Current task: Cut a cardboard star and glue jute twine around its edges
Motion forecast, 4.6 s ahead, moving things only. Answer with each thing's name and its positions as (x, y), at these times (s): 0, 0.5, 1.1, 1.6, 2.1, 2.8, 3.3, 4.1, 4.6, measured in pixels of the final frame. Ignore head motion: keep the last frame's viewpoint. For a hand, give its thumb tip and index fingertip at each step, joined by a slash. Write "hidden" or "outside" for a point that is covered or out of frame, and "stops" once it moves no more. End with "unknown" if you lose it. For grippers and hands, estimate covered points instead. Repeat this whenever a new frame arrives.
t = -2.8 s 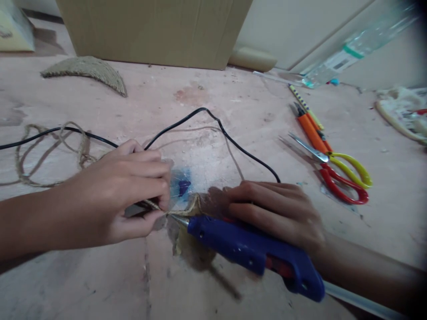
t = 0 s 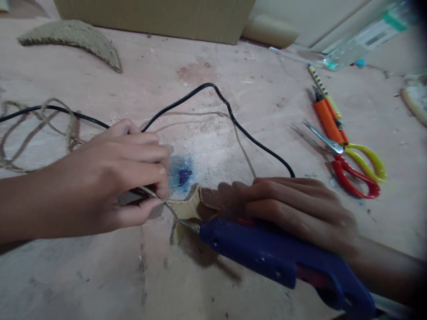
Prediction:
blue hot glue gun: hidden hidden (279, 273) (279, 279) (278, 283) (276, 295) (277, 228) (278, 147) (278, 147)
cardboard star: (189, 213) (190, 214) (190, 216) (190, 217) (189, 218) (190, 218) (189, 216) (174, 238) (178, 242)
jute twine: (57, 132) (61, 130) (63, 128) (65, 129) (66, 129) (67, 129) (47, 133) (49, 140) (60, 167)
left hand: (161, 189)/(152, 202) (162, 189)/(154, 202) (163, 187)/(154, 200) (164, 190)/(152, 199) (167, 189)/(153, 201) (162, 188)/(154, 201) (161, 189)/(152, 200) (163, 189)/(170, 189) (169, 259)/(180, 196)

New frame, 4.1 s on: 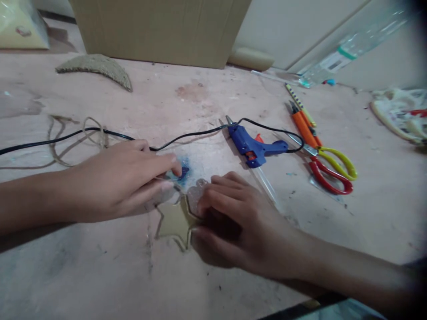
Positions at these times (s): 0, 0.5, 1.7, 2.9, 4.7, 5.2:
cardboard star: (176, 220) (179, 224) (185, 224) (184, 226) (181, 219) (180, 218)
jute twine: (87, 140) (89, 162) (112, 154) (112, 150) hidden (122, 145)
left hand: (168, 179)/(172, 182) (172, 241)/(181, 187) (172, 214)/(181, 207) (180, 218)/(188, 211) unknown
right hand: (197, 221)/(203, 221) (200, 209)/(210, 211) (197, 204)/(197, 200) (197, 208)/(199, 211) (211, 214)/(194, 209) (210, 215)/(197, 222)

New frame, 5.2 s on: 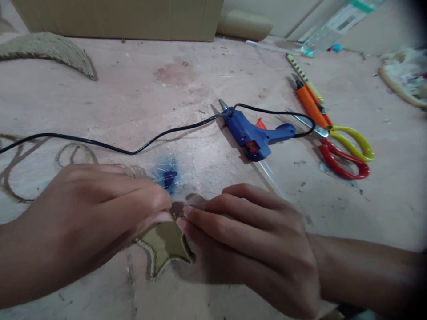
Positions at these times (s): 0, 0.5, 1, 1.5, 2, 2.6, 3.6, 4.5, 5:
cardboard star: (165, 242) (163, 237) (161, 236) (161, 235) (162, 235) (163, 237) (165, 236) (176, 246) (185, 252)
jute twine: (73, 156) (72, 147) (67, 148) (66, 147) (66, 145) (67, 143) (68, 144) (59, 181) (90, 176)
left hand: (161, 209)/(162, 218) (155, 194)/(153, 193) (159, 188)/(156, 195) (152, 187)/(152, 197) unknown
right hand: (202, 237)/(189, 239) (199, 235)/(189, 236) (197, 236)/(176, 219) (193, 230)/(184, 228) (196, 230)/(181, 228) (195, 235)/(188, 237) (200, 230)/(182, 225) (201, 237)/(204, 252) (192, 230)/(185, 224)

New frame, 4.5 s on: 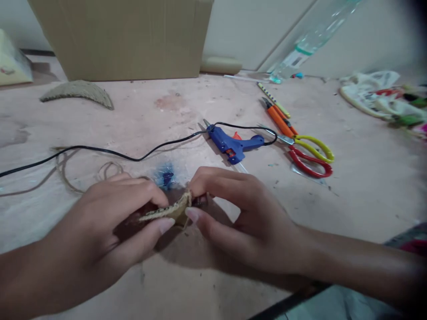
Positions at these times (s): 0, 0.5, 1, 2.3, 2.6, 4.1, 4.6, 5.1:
cardboard star: (173, 214) (180, 220) (182, 234) (175, 234) (174, 231) (179, 226) (183, 231) (190, 235)
jute twine: (103, 172) (116, 172) (117, 174) (117, 175) (117, 175) (125, 175) stops
left hand: (167, 211)/(167, 218) (167, 212)/(153, 240) (167, 227)/(163, 244) (165, 229)/(168, 243) (162, 233)/(175, 231) (153, 240)/(165, 234) (161, 230)/(163, 248) (170, 217)/(170, 231)
right hand: (190, 207)/(191, 216) (183, 204)/(179, 202) (182, 208)/(186, 215) (181, 228)/(191, 226) (184, 237)/(189, 231) (201, 219)/(196, 223) (190, 229)/(195, 234) (179, 223)/(195, 233)

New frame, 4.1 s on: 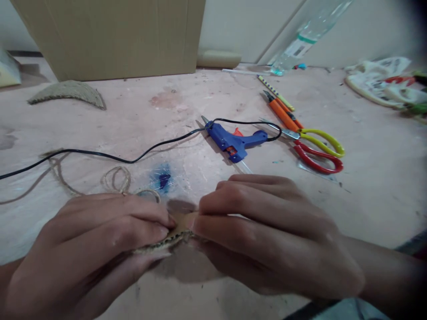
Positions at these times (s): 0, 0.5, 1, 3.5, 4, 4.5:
blue hot glue gun: (232, 143) (232, 143) (232, 143) (238, 157) (224, 196) (223, 202)
cardboard star: (175, 235) (178, 241) (187, 244) (177, 212) (174, 217) (172, 218)
jute twine: (115, 180) (114, 180) (115, 178) (111, 147) stops
left hand: (147, 251)/(160, 243) (154, 241)/(156, 262) (165, 224)/(165, 240) (151, 195)/(152, 206) (147, 194)/(148, 202) (146, 196)/(149, 203)
right hand: (198, 227)/(193, 232) (187, 238)/(191, 245) (175, 231)/(193, 242) (223, 168)/(223, 173) (210, 208)/(206, 198) (201, 208)/(202, 198)

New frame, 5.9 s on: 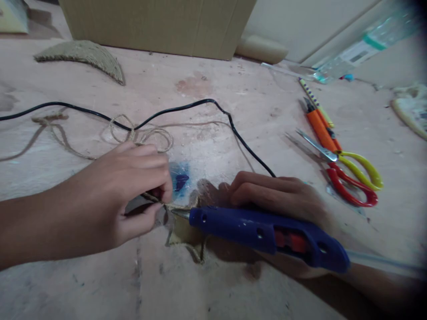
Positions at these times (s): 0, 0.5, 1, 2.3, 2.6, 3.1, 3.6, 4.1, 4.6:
blue hot glue gun: (266, 234) (272, 237) (278, 241) (275, 250) (276, 253) (277, 260) (276, 262) (277, 262) (279, 259)
cardboard star: (185, 230) (185, 230) (185, 229) (187, 222) stops
right hand: (240, 243)/(239, 222) (261, 256)/(242, 226) (254, 258)/(235, 226) (255, 261)/(236, 233) (234, 257)/(235, 235) (226, 240)/(232, 239) (233, 248)/(233, 241) (228, 253)/(234, 243) (236, 257)/(238, 241)

